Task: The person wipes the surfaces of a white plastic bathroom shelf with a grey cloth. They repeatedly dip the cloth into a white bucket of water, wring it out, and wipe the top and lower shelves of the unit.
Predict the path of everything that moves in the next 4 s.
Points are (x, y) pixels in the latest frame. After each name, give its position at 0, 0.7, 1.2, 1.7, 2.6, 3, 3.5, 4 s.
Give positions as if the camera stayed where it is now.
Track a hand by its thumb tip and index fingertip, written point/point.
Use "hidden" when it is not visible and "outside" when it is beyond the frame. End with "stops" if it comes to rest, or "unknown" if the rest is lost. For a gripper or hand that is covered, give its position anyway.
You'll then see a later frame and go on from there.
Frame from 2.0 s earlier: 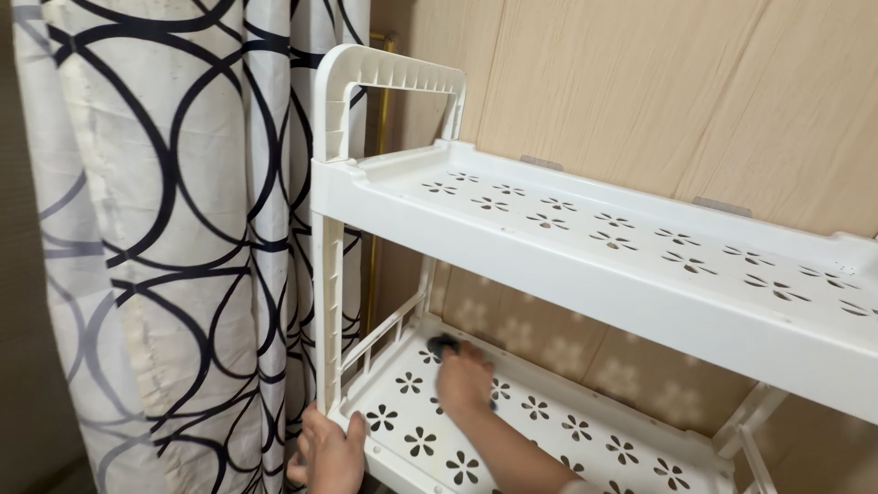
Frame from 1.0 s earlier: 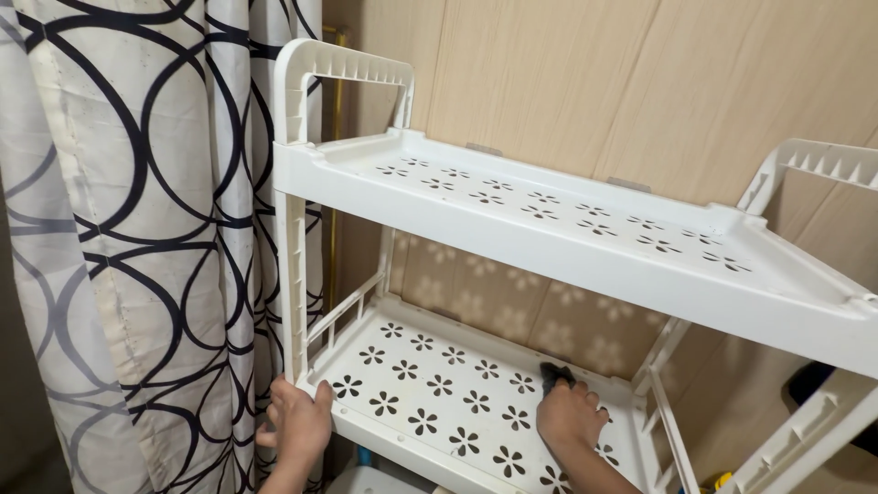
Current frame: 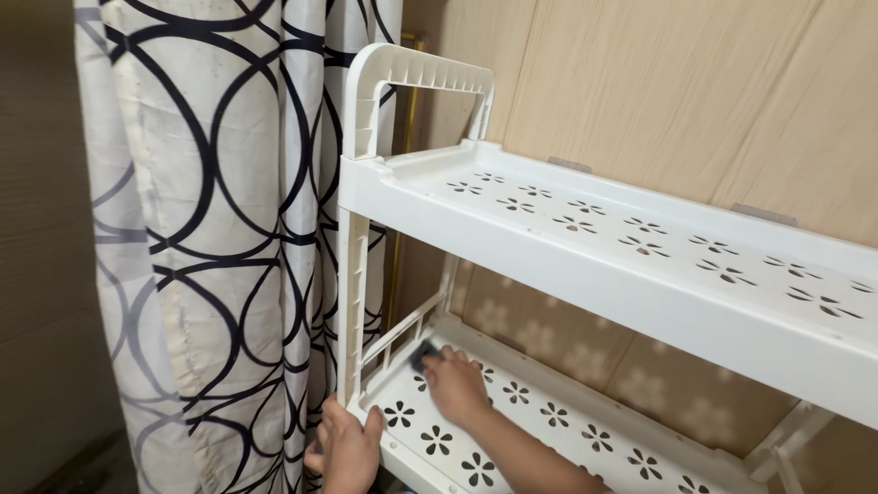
dark grey cloth: (425, 357) (447, 332) (400, 418) (506, 492) (438, 345) (415, 373) (392, 415) (438, 349)
left hand: (381, 407)/(333, 393) (381, 409)/(339, 394) (380, 403)/(336, 387) (381, 403)/(332, 388) (379, 414)/(333, 400) (378, 406)/(336, 393) (376, 402)/(328, 391) (369, 406)/(314, 392)
right hand: (425, 373)/(421, 363) (443, 339)/(448, 340) (415, 445)/(408, 429) outside (440, 348)/(441, 345) (415, 385)/(409, 379) (396, 431)/(394, 416) (446, 362)/(444, 357)

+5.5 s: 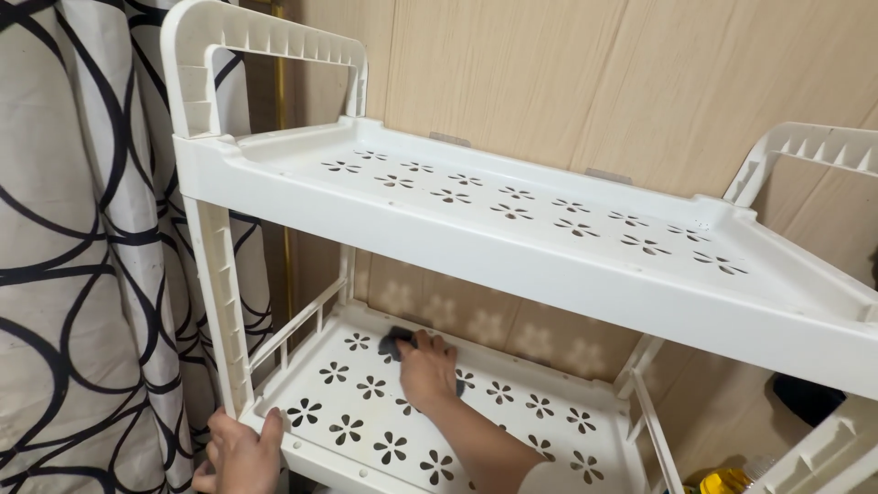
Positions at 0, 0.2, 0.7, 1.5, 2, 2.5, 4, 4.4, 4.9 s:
dark grey cloth: (401, 344) (453, 360) (584, 403) (588, 464) (415, 405) (561, 454) (383, 350) (468, 364) (402, 467)
left hand: (284, 404)/(215, 406) (283, 403)/(218, 403) (286, 397)/(221, 396) (286, 398)/(220, 391) (285, 396)/(219, 393) (284, 397)/(218, 395) (287, 399)/(227, 398) (290, 391)/(223, 386) outside
right hand: (407, 360)/(398, 343) (459, 383)/(454, 369) (578, 429)/(586, 421) outside/(591, 490) (413, 438)/(432, 405) (563, 479)/(571, 467) (386, 371)/(383, 357) (465, 379)/(462, 371) (412, 483)/(404, 464)

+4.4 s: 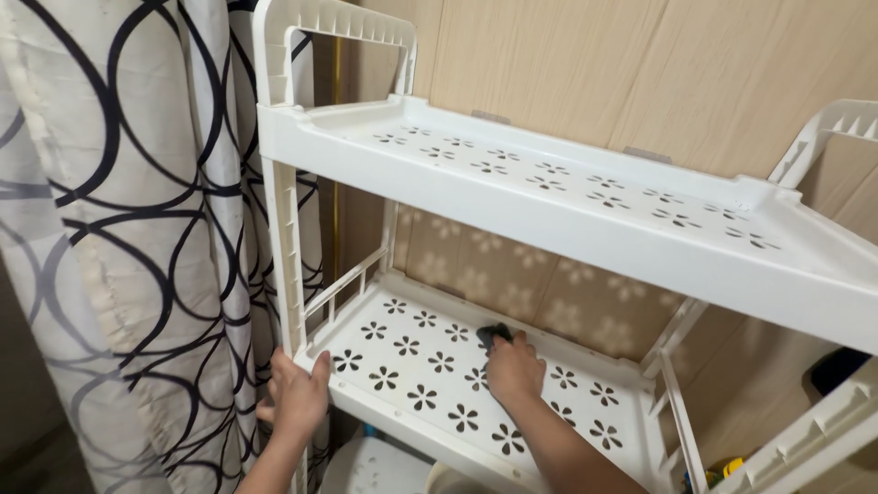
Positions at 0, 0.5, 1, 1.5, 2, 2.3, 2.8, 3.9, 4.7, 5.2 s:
dark grey cloth: (495, 336) (430, 415) outside outside outside outside outside outside outside (477, 483)
left hand: (333, 343)/(277, 334) (370, 488)/(351, 467) outside/(441, 473) (440, 457)/(454, 468) (461, 457)/(471, 461) (449, 460)/(462, 464) (459, 446)/(477, 451) (462, 477)/(465, 474) (491, 456)/(490, 441) (478, 446)/(458, 439)
right hand: (492, 350)/(490, 343) (438, 429)/(432, 413) outside/(457, 478) (467, 480)/(464, 479) (466, 492)/(460, 467) (452, 490)/(452, 476) (461, 453)/(473, 442) outside/(448, 491) (495, 449)/(476, 461) (512, 442)/(505, 431)

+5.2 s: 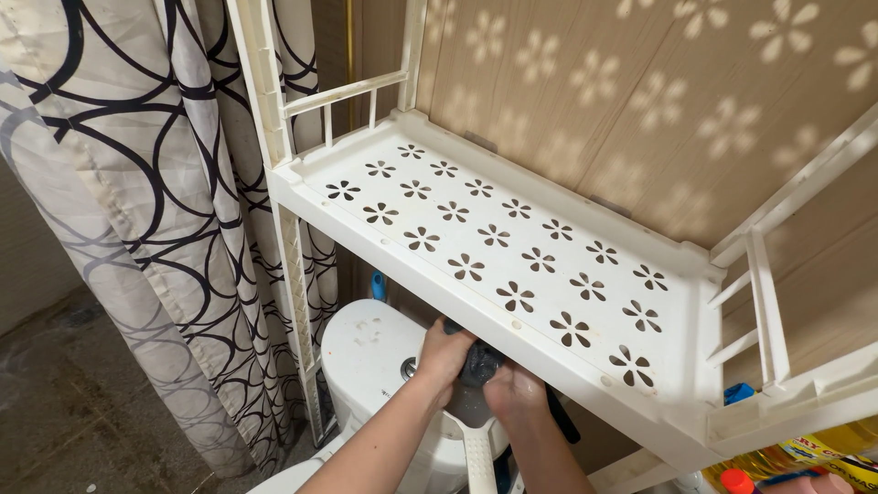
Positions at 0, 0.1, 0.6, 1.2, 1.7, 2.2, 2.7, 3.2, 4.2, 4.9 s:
dark grey cloth: (477, 361) (477, 363) (474, 373) (470, 383) (470, 381) (418, 394) (365, 337) (468, 248) (501, 222) (496, 265)
left hand: (484, 324)/(464, 316) (482, 319)/(472, 315) (500, 329)/(501, 321) (493, 319)/(495, 313) (488, 304)/(492, 301) (421, 329)/(429, 322) (363, 360)/(400, 304) (493, 182)/(516, 134) (498, 77)/(509, 89) (418, 314)/(427, 300)
right hand: (524, 330)/(519, 320) (517, 331)/(508, 318) (464, 370)/(459, 354) (455, 369)/(454, 363) (456, 341)/(474, 313) (475, 352)/(447, 357) (457, 273)/(449, 223) (608, 120)/(560, 148) (605, 146)/(599, 139) (574, 316)/(574, 273)

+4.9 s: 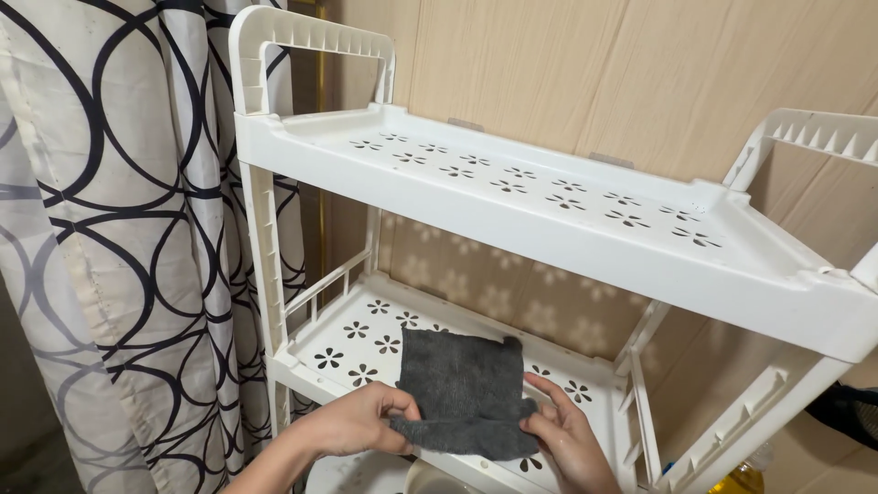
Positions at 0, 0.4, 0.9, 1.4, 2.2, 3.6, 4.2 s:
dark grey cloth: (462, 392) (466, 396) (469, 307) (462, 399) (478, 390) (438, 374) (480, 403)
left hand: (408, 453)/(413, 438) (384, 413)/(384, 408) (397, 233)/(399, 225) (353, 400)/(356, 397) (436, 376)/(426, 342) (368, 388)/(370, 358) (349, 381)/(335, 347)
right hand: (530, 424)/(523, 384) (558, 483)/(557, 458) (564, 272)/(570, 272) (584, 469)/(587, 460) (529, 399)/(551, 398) (411, 377)/(426, 343) (451, 421)/(454, 382)

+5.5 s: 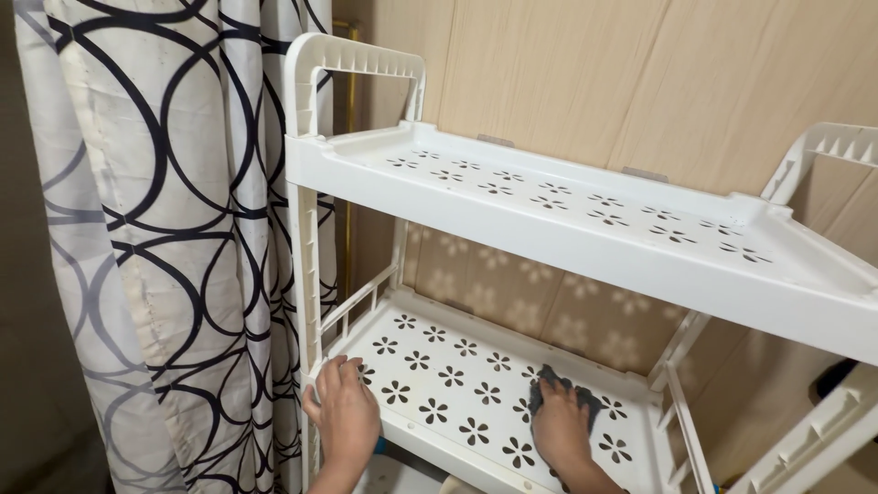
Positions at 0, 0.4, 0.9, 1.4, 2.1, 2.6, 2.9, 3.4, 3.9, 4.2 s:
dark grey cloth: (564, 403) (418, 342) (382, 376) (582, 452) (543, 389) (600, 386) (500, 336) (408, 307) (395, 330) (361, 361)
left hand: (359, 387)/(358, 363) (362, 393)/(347, 354) (354, 381)/(341, 348) (348, 382)/(337, 350) (349, 391)/(337, 358) (354, 393)/(348, 363) (355, 395)/(354, 365) (355, 398)/(354, 360) (340, 390)/(305, 366) (330, 383)/(295, 350)
right hand: (547, 410)/(547, 380) (412, 351)/(395, 330) (376, 396)/(354, 386) (573, 474)/(553, 427) (538, 402)/(527, 368) (561, 377)/(593, 352) (483, 357)/(486, 325) (405, 313)/(393, 301) (394, 316)/(383, 306) (358, 345)/(349, 336)

